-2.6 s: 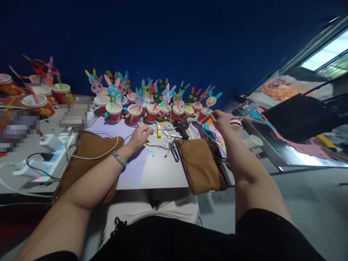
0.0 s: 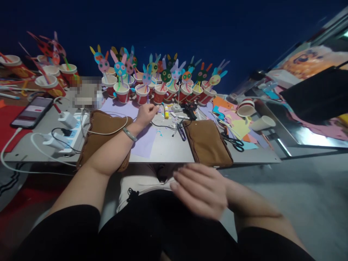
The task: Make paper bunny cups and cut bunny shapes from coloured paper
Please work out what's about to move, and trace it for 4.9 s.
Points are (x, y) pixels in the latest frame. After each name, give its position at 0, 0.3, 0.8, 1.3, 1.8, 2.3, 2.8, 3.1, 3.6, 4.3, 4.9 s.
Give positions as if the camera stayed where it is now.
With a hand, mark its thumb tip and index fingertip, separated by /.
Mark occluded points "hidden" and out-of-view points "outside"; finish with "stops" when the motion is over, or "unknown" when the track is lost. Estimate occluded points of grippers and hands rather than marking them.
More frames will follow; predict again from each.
yellow paper sheet with cut-outs: (239, 128) (239, 128) (239, 128) (239, 128) (239, 128) (248, 126) (261, 125) (279, 121) (189, 167) (169, 155) (167, 157)
left hand: (159, 106)/(155, 115) (159, 103)/(155, 113) (165, 101)/(161, 110) (155, 155)/(155, 143) (154, 162)/(150, 145) (153, 153)/(145, 140) (159, 153)/(148, 137) (159, 147)/(146, 133) (157, 156)/(154, 141) (156, 150)/(150, 135) (144, 142)/(148, 135)
right hand: (174, 191)/(166, 198) (150, 154)/(147, 147) (148, 162)/(146, 151) (193, 151)/(192, 143) (241, 128)/(246, 127) unknown

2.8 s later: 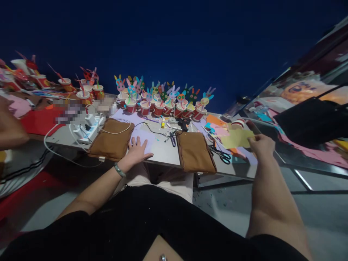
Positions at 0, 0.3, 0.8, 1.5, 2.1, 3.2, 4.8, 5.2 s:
yellow paper sheet with cut-outs: (238, 138) (239, 132) (160, 150) (156, 152) (154, 153) (153, 148) (154, 145) (154, 145)
small clear tape roll: (172, 121) (172, 121) (172, 121) (172, 121) (172, 121) (172, 121) (169, 120) (178, 107)
left hand: (151, 154)/(145, 140) (152, 149)/(144, 136) (150, 156)/(150, 144) (149, 149)/(146, 138) (141, 143)/(144, 137) (145, 137)/(145, 138) (163, 163)/(158, 154) (162, 162)/(158, 153)
right hand: (252, 138)/(255, 140) (244, 137)/(247, 138) (168, 148)/(173, 149) (165, 149)/(166, 141) (163, 151)/(162, 149) (161, 151)/(160, 148) (170, 120)/(171, 119) (180, 101)/(184, 110)

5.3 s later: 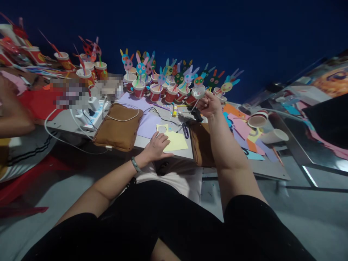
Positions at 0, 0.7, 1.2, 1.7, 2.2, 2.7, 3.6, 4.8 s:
small clear tape roll: (198, 91) (181, 136) (179, 139) (190, 135) (176, 140) (171, 139) (189, 133) (173, 137)
left hand: (173, 154)/(168, 145) (176, 146)/(172, 140) (174, 142)/(171, 143) (173, 171)/(181, 166) (169, 161)/(171, 149) stops
right hand: (204, 85)/(207, 98) (178, 143)/(177, 140) (177, 145)/(177, 142) (188, 142)/(188, 138) (178, 145)/(175, 142) (173, 145)/(171, 140) (188, 137)/(190, 133) (172, 142)/(175, 135)

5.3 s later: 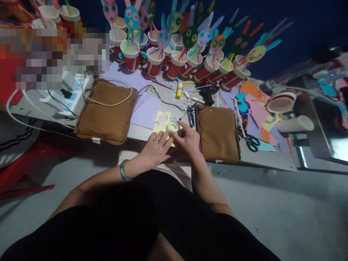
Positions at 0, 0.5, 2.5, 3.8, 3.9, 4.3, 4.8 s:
black and clear pen: hidden hidden hidden (199, 97) (199, 100) (201, 103) (198, 106)
left hand: (168, 154)/(171, 137) (173, 151)/(175, 130) (173, 142)/(176, 130) (171, 146)/(173, 130) (173, 146)/(175, 130) (173, 146)/(177, 131) (172, 149)/(178, 129)
right hand: (172, 131)/(176, 122) (173, 131)/(175, 122) (171, 152)/(159, 141) (204, 84)/(194, 90) (201, 87)/(192, 93) (204, 95)/(195, 101) (195, 101)/(192, 105)

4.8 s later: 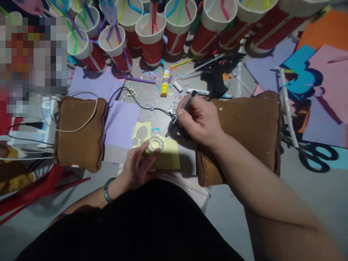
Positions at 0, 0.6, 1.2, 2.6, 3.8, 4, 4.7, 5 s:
black and clear pen: (181, 113) (168, 114) (167, 119) (173, 117) (181, 113) (163, 114) (125, 128) (128, 127)
left hand: (160, 168)/(159, 148) (161, 167)/(158, 149) (161, 168)/(159, 149) (161, 168)/(159, 149) (161, 168)/(158, 148) (158, 166)/(160, 147) (151, 164)/(156, 150) (150, 165)/(156, 151)
right hand: (173, 109)/(173, 111) (163, 138)/(162, 133) (168, 142)/(165, 137) (170, 138)/(167, 134) (170, 119)/(160, 103) (150, 121)/(151, 109) (124, 138)/(133, 136) (129, 136)/(136, 134)

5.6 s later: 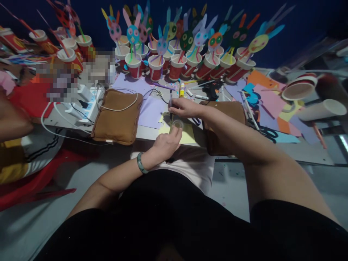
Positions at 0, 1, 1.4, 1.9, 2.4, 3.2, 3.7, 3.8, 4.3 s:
black and clear pen: (171, 106) (190, 105) (196, 114) (199, 127) (191, 140) (177, 144) (174, 141) (174, 141) (185, 143)
left hand: (177, 142)/(179, 128) (176, 143)/(179, 128) (176, 143)/(179, 128) (177, 143)/(179, 126) (176, 144)/(179, 120) (172, 146)/(179, 115) (169, 143)/(179, 115) (169, 143)/(179, 116) (171, 145)/(178, 116)
right hand: (168, 110)/(171, 111) (182, 107)/(186, 110) (188, 113)/(191, 119) (192, 125)/(193, 129) (185, 136)/(184, 139) (174, 142)/(171, 140) (173, 137)/(171, 139) (174, 137)/(172, 139) (181, 139)/(180, 142)

